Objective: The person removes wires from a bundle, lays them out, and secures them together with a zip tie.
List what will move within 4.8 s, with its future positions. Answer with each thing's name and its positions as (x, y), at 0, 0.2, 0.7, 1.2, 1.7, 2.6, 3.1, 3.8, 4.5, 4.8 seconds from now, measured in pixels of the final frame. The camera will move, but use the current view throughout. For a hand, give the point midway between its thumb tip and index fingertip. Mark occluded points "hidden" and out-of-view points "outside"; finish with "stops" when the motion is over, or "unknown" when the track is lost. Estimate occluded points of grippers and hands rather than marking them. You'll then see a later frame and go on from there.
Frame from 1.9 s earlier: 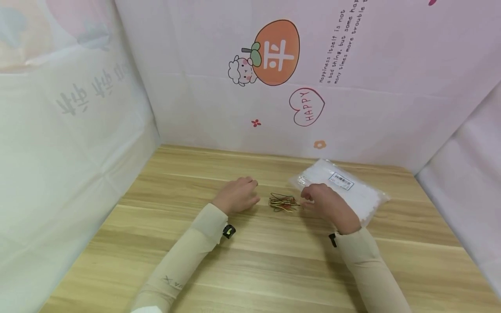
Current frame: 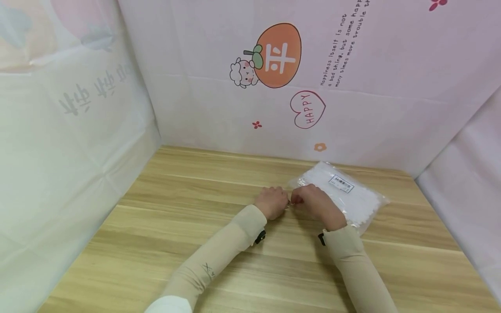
bundle of colored wires: (289, 203) (288, 203) (281, 202) (274, 204) (268, 206) (247, 207) (246, 206) (232, 206) (217, 203) (208, 201)
left hand: (288, 202) (286, 203) (280, 204) (273, 208) (268, 212) (249, 213) (249, 212) (235, 213) (224, 208) (222, 205)
right hand: (298, 206) (297, 205) (289, 201) (283, 203) (278, 207) (282, 207) (282, 207) (297, 204) (308, 204) (311, 206)

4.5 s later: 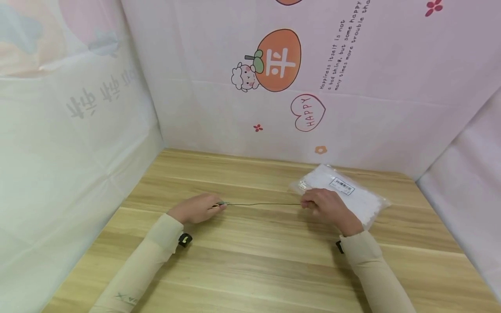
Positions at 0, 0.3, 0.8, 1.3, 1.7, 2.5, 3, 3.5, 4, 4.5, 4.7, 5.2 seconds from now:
bundle of colored wires: (218, 204) (210, 202) (202, 200) (201, 202) (212, 204) (237, 203) (251, 206) (255, 212) (256, 214) (253, 210) (252, 209) (243, 200)
brown wire: hidden hidden hidden hidden hidden hidden hidden hidden hidden (262, 208) (263, 207) (270, 196)
left hand: (225, 210) (223, 206) (210, 206) (207, 208) (217, 209) (241, 208) (257, 211) (260, 217) (262, 219) (258, 216) (257, 215) (248, 207)
right hand: (309, 206) (312, 208) (315, 207) (314, 210) (305, 213) (297, 210) (276, 210) (272, 213) (268, 214) (275, 210) (276, 208) (301, 195)

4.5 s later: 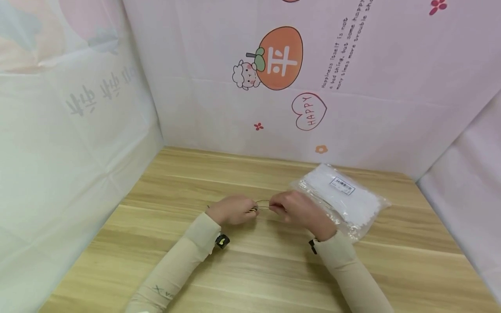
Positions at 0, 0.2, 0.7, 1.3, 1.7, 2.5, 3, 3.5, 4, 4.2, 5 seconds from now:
bundle of colored wires: (254, 210) (253, 209) (243, 199) (240, 201) (231, 198) (218, 194) (216, 195) (216, 195) (214, 197) (215, 198) (212, 192)
brown wire: (263, 207) (264, 206) (271, 195) (275, 193) (271, 193) (268, 192) (268, 194) (270, 194) (269, 195) stops
left hand: (259, 215) (258, 214) (249, 206) (245, 205) (237, 203) (226, 200) (223, 202) (222, 203) (220, 204) (221, 205) (219, 200)
right hand: (276, 209) (277, 207) (302, 194) (312, 194) (316, 195) (320, 195) stops

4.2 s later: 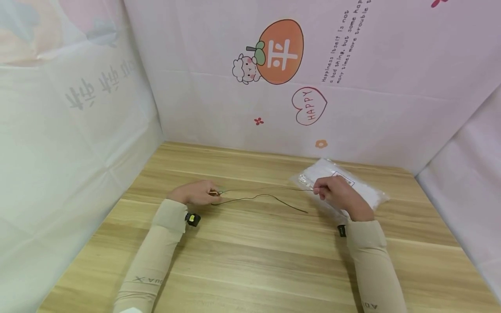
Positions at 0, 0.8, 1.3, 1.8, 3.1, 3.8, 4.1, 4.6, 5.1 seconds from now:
bundle of colored wires: (215, 193) (213, 187) (206, 188) (202, 191) (244, 196) (257, 205) (252, 201) (248, 200) (234, 190)
brown wire: (268, 189) (267, 190) (262, 191) (259, 195) (252, 216) stops
green wire: hidden hidden hidden hidden hidden hidden (263, 199) (261, 199) (270, 187)
left hand: (222, 200) (220, 195) (212, 195) (208, 196) (248, 202) (261, 211) (257, 209) (254, 206) (246, 197)
right hand: (322, 191) (323, 193) (319, 196) (313, 202) (285, 201) (267, 206) (279, 203) (276, 202) (305, 189)

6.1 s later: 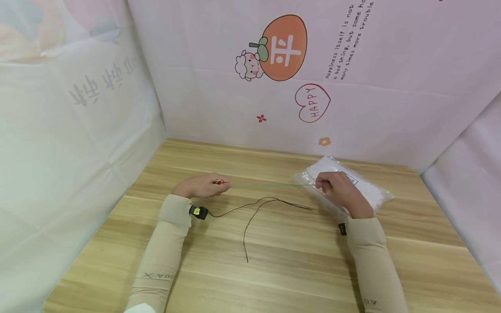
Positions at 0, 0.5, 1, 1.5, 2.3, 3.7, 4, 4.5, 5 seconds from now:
bundle of colored wires: (220, 182) (214, 181) (209, 184) (206, 188) (204, 181) (244, 190) (254, 196) stops
green wire: (272, 183) (271, 184) (265, 185) (261, 192) (257, 199) stops
left hand: (228, 189) (222, 190) (214, 194) (214, 200) (211, 188) (247, 194) (257, 200) (260, 204) (256, 205)
right hand: (327, 185) (331, 184) (326, 188) (318, 193) (315, 197) (275, 199) (265, 202) (268, 201) (269, 200)

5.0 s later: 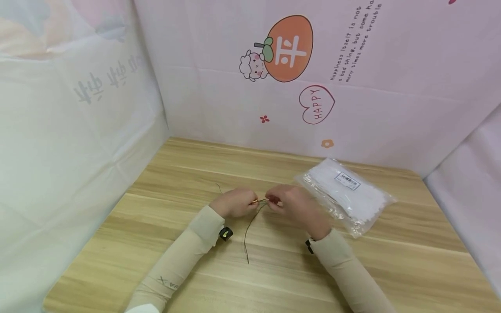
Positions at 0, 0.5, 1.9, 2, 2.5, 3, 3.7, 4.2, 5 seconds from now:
bundle of colored wires: (255, 202) (251, 201) (229, 191) (227, 190) (220, 187) (215, 189) (213, 186) (216, 186) (243, 193)
orange wire: (263, 199) (260, 200) (274, 193) (273, 192) (273, 191) (268, 195) stops
left hand: (258, 207) (256, 206) (240, 197) (240, 197) (228, 193) (223, 197) (219, 192) (222, 190) (247, 197)
right hand: (272, 202) (271, 203) (320, 193) (320, 194) (327, 193) (322, 197) (317, 201) (315, 201) (286, 199)

